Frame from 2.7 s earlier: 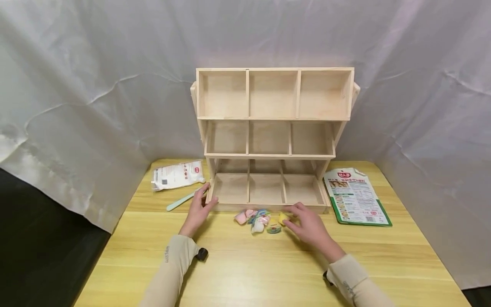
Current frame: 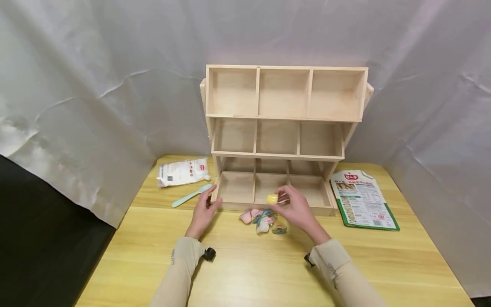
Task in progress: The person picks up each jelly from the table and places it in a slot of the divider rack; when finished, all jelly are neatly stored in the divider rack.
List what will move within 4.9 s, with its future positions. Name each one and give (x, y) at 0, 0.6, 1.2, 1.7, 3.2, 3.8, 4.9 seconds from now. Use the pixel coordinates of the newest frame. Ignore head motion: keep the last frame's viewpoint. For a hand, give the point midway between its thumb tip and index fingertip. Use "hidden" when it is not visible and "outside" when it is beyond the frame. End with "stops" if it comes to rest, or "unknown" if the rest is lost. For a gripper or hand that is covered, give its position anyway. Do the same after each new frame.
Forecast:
yellow jelly cup: (274, 199) (252, 185) (232, 182) (227, 184) stops
right hand: (274, 200) (253, 188) (234, 182) (227, 184) (227, 185) (226, 184) (282, 219)

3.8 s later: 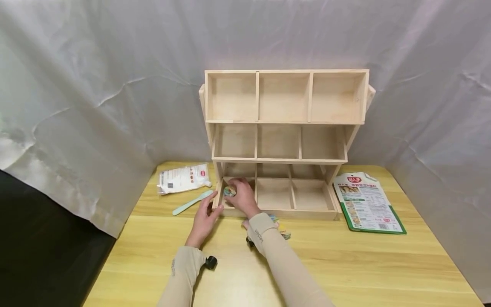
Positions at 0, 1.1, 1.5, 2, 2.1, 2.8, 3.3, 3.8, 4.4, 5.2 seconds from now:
yellow jelly cup: (285, 235) (285, 235) (282, 231) (283, 231) (283, 230) (280, 212) (273, 199) (262, 195) (255, 193) (246, 193)
right hand: (227, 190) (286, 226) (280, 231) (282, 232) (282, 232) (279, 212) (270, 198) (262, 193) (254, 187) (242, 193)

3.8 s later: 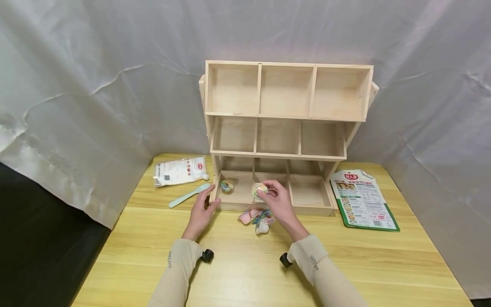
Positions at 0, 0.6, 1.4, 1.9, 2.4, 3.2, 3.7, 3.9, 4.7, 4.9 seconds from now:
yellow jelly cup: (260, 190) (253, 188) (244, 188) (240, 189) stops
right hand: (260, 188) (252, 182) (239, 187) (235, 189) (236, 190) (237, 191) (237, 191) (237, 190) (262, 208) (262, 218)

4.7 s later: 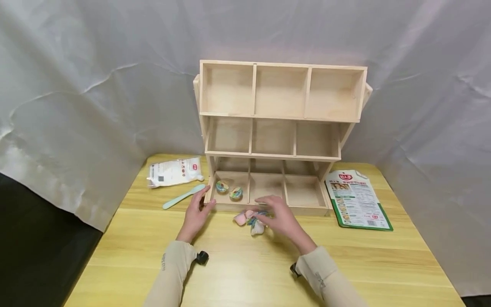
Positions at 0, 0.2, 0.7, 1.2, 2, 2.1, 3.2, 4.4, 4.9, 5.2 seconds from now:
pink jelly cup: hidden hidden (266, 222) (271, 225) (273, 222) (273, 221) (272, 218) (270, 218) (269, 205) (270, 200)
right hand: (257, 208) (257, 218) (256, 224) (264, 225) (268, 219) (267, 218) (267, 216) (265, 216) (266, 202) (269, 196)

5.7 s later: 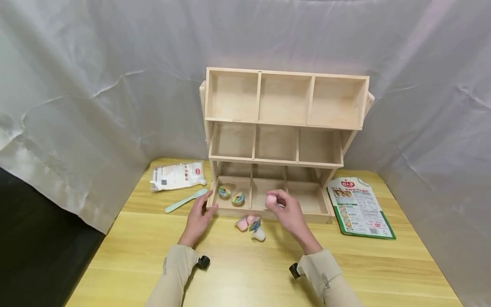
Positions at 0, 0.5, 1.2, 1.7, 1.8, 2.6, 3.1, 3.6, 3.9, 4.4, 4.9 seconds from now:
pink jelly cup: (272, 200) (270, 198) (272, 200) (274, 195) (273, 194) (265, 189) (262, 189) stops
right hand: (268, 199) (267, 196) (270, 191) (268, 192) (267, 192) (262, 188) (259, 188) stops

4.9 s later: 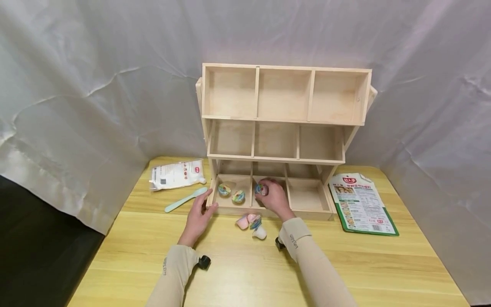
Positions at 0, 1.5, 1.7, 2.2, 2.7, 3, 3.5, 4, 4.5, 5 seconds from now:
white jelly cup: (259, 232) (259, 232) (259, 232) (259, 232) (259, 232) (259, 232) (259, 232) (260, 230) (260, 229) (263, 220)
right hand: (258, 189) (258, 188) (258, 189) (258, 187) (274, 196) (273, 210) (256, 227) (253, 230) (254, 231) (257, 221)

